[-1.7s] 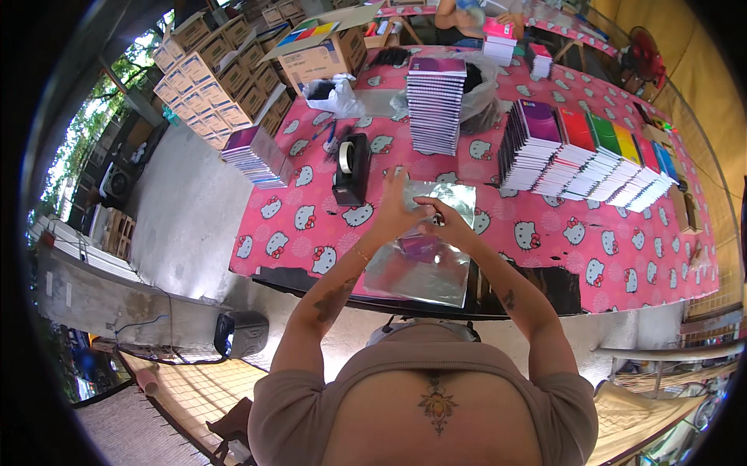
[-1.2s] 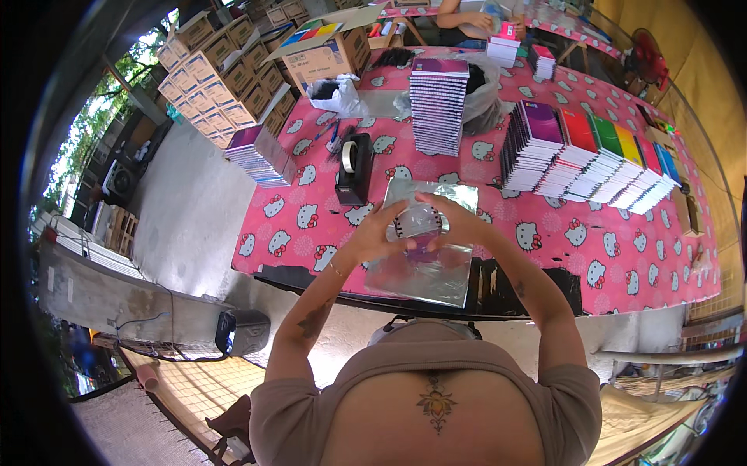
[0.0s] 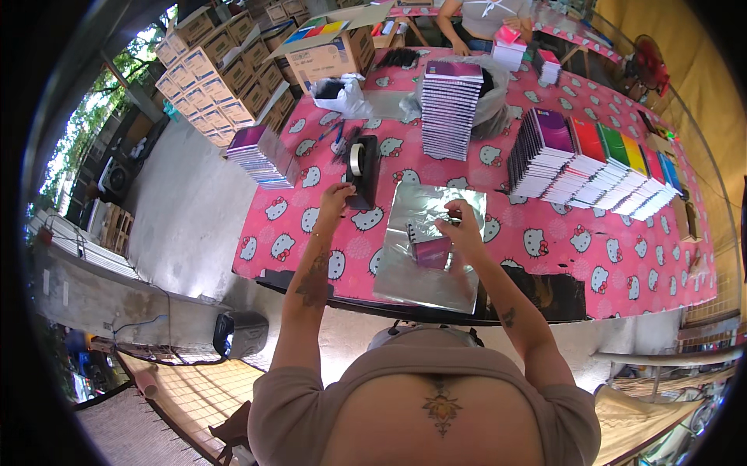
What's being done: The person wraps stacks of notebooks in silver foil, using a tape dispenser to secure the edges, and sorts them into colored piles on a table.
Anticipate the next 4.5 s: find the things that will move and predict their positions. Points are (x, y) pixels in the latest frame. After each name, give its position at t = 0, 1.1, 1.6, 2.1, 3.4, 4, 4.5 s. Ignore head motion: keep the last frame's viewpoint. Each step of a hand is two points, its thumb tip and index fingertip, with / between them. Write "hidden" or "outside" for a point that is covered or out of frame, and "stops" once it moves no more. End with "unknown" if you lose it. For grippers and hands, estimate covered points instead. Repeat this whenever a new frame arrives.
wrapped purple notebook bundle: (430, 241) (432, 239) (443, 233) (445, 245) (420, 243) (433, 251) (436, 245)
left hand: (352, 185)/(351, 184) (433, 211)/(433, 210) (442, 240)/(422, 210) (429, 225)/(430, 217) (409, 229)/(417, 224) (451, 229)/(452, 195) (430, 231)/(436, 217)
right hand: (436, 222)/(445, 207) (440, 223)/(452, 207) (452, 245)/(431, 242) (456, 233)/(456, 217) (424, 250)/(428, 224) (437, 268)/(434, 244) (444, 228)/(450, 194)

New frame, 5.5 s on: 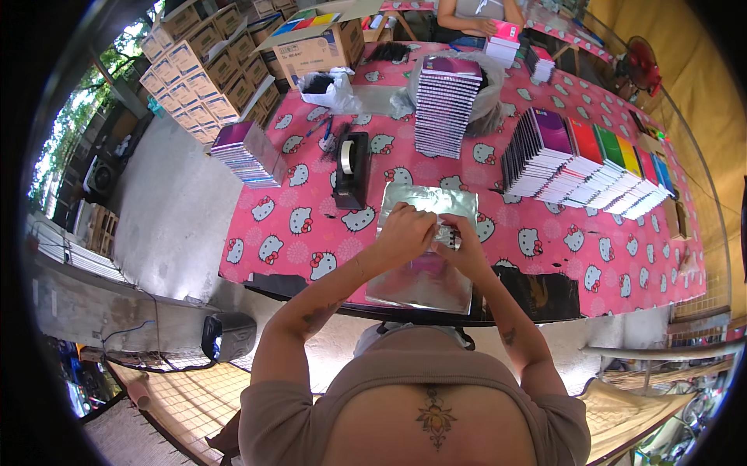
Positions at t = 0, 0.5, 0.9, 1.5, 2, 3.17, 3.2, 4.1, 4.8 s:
wrapped purple notebook bundle: (434, 245) (428, 253) (431, 246) (428, 248) (430, 248) (243, 123) (235, 119) (226, 124) (226, 124)
blue spiral notebook: (663, 175) (663, 175) (663, 175) (663, 175) (663, 175) (663, 175) (663, 175) (663, 175) (676, 220)
pink spiral notebook: (647, 167) (647, 167) (647, 167) (647, 167) (647, 167) (647, 167) (647, 167) (647, 167) (669, 172)
left hand: (435, 229)/(430, 226) (424, 254)/(431, 235) (429, 237)/(432, 212) (344, 186)/(344, 190) (368, 200)/(362, 197) (232, 133)/(230, 136) (222, 124)/(223, 131) (437, 153)/(429, 131) (643, 183)/(651, 177)
right hand: (437, 245)/(445, 215) (438, 254)/(437, 243) (437, 242)/(444, 220) (438, 234)/(449, 226) (438, 234)/(450, 227) (455, 247)/(460, 228) (456, 249)/(462, 232) (586, 238)/(595, 232) (649, 237)/(655, 229)

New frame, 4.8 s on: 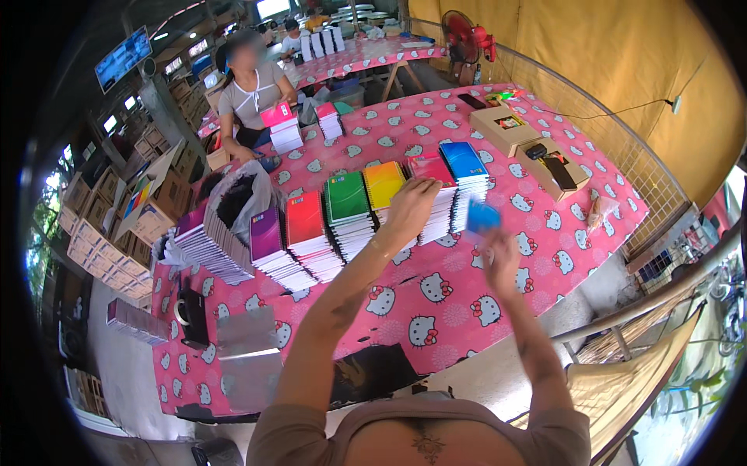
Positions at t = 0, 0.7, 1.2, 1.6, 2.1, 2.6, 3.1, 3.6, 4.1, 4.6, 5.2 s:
blue spiral notebook: (483, 219) (436, 321) stops
pink spiral notebook: (431, 170) (428, 318) (428, 318) (428, 318) hidden hidden hidden hidden hidden hidden hidden
green spiral notebook: (345, 196) (352, 195) (414, 321) (428, 322) (428, 322) (428, 322) (428, 322) (428, 322) (428, 322) (428, 322) hidden
red spiral notebook: (305, 217) (311, 212) (389, 338) (405, 360) stops
yellow spiral notebook: (384, 184) (384, 184) (384, 184) (391, 185) (417, 332) (417, 332) (417, 332) (417, 332) (417, 332) (417, 332) hidden
green spiral notebook: hidden hidden (346, 200) (347, 197) (392, 305) (396, 319) (393, 329) stops
red spiral notebook: hidden hidden (305, 220) (305, 220) (305, 220) (305, 220) (307, 220) (304, 217) (303, 211) (296, 208) (407, 323)
blue spiral notebook: (463, 160) (463, 160) (463, 160) (463, 160) (463, 160) (463, 160) (463, 160) (463, 160) (463, 160) (469, 161) (428, 308)
left hand: (428, 197)/(438, 182) (328, 233)/(321, 205) (390, 303)/(379, 303) (359, 219)/(358, 198) (367, 296)/(369, 283) (407, 356)/(403, 339) (305, 248)/(305, 229) (305, 241)/(302, 225) (304, 241)/(302, 223) (291, 232)/(287, 218) (407, 354)/(411, 335)
right hand: (484, 247)/(482, 235) (362, 222)/(353, 199) (428, 314)/(424, 299) (401, 216)/(394, 199) (426, 308)/(415, 310) (442, 246)/(435, 234) (362, 236)/(351, 228) (352, 232)/(339, 220) (362, 229)/(355, 219) (473, 186)/(477, 166) (441, 291)/(439, 274)

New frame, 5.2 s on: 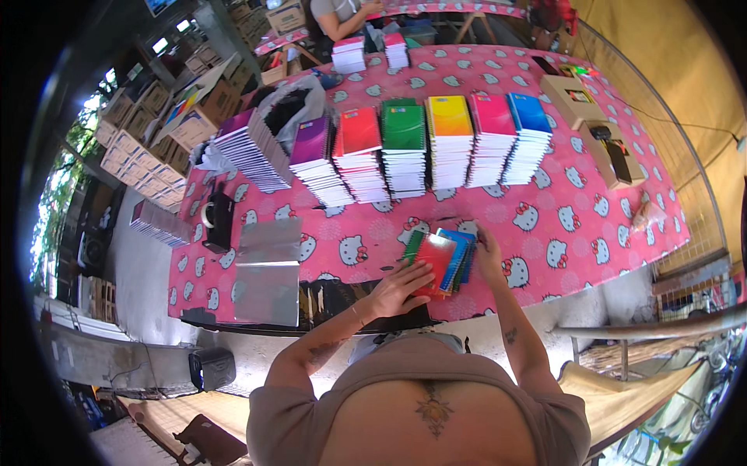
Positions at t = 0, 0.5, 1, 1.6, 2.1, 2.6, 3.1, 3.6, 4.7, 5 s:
blue spiral notebook: (467, 269) hidden hidden hidden hidden hidden hidden (253, 276) (273, 258) (275, 258)
purple spiral notebook: (235, 123) (258, 137) (375, 169) (424, 262) (275, 304) (300, 306) (301, 314) hidden hidden hidden
left hand: (424, 295)/(433, 275) (308, 149)/(288, 160) (350, 175)/(358, 154) (419, 256)/(415, 247) (328, 312)/(318, 277) (342, 320)/(333, 280) (334, 330)/(315, 284) (254, 269)/(246, 260) (253, 252)/(263, 260) (249, 269)/(250, 265)
right hand: (474, 240)/(476, 222) (462, 259)/(480, 242) (465, 255)/(477, 242) (428, 254)/(440, 250) (331, 305)/(350, 256) (323, 315)/(351, 278) (332, 317)/(350, 287) (306, 293)/(316, 258) (289, 265)/(302, 257) (299, 276)/(302, 259)

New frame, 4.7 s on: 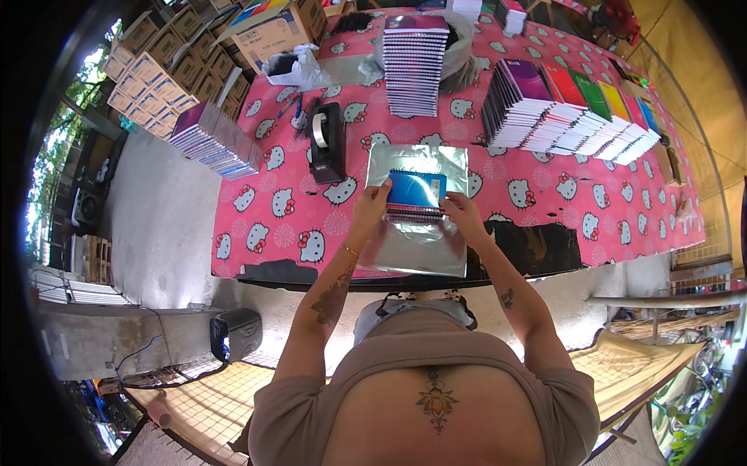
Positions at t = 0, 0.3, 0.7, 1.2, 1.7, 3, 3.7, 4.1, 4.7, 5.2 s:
shiny clear wrapping sheet: (416, 212) (416, 212) (416, 212) (416, 212) (416, 212) (415, 196) (414, 189) (415, 188) (420, 187) (416, 191)
left hand: (388, 181)/(383, 194) (376, 202)/(372, 198) (380, 195)/(383, 199) (420, 225)/(421, 227) (389, 253)/(391, 247) (407, 146)/(403, 148) (409, 151)/(412, 143) (406, 158)/(409, 153) (405, 191)/(405, 188) (404, 193)/(405, 186)
right hand: (441, 200)/(445, 194) (451, 214)/(455, 194) (448, 191)/(446, 187) (398, 179)/(403, 176) (443, 201)/(444, 190) (403, 235)/(402, 208) (408, 234)/(402, 209) (408, 233)/(401, 208) (403, 234)/(399, 216) (405, 221)/(408, 201)

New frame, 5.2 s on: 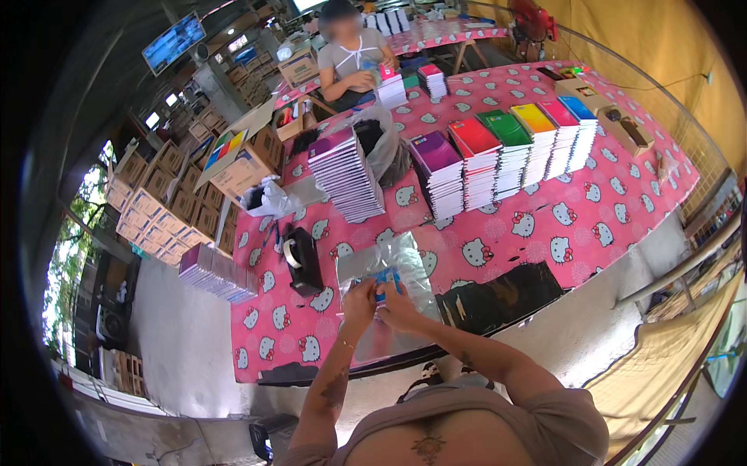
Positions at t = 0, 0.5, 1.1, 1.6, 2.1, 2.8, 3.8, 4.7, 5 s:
blue spiral notebook: (385, 285) (401, 285) (382, 283) (385, 282) (384, 283) (381, 286) (378, 288) (378, 288) (384, 284)
left hand: (375, 286)/(374, 280) (389, 284)/(385, 271) (381, 292)/(380, 282) (388, 301)/(388, 291) (298, 279)/(291, 278) (299, 293)/(299, 293) (295, 297)/(297, 301) (296, 317)/(299, 322) (361, 287)/(364, 291)
right hand: (383, 309)/(380, 291) (385, 269)/(385, 265) (395, 309)/(392, 291) (400, 304)/(394, 283) (400, 304)/(392, 287) (397, 306)/(390, 291) (397, 301)/(390, 291) (396, 308)/(389, 293) (401, 302)/(394, 290)

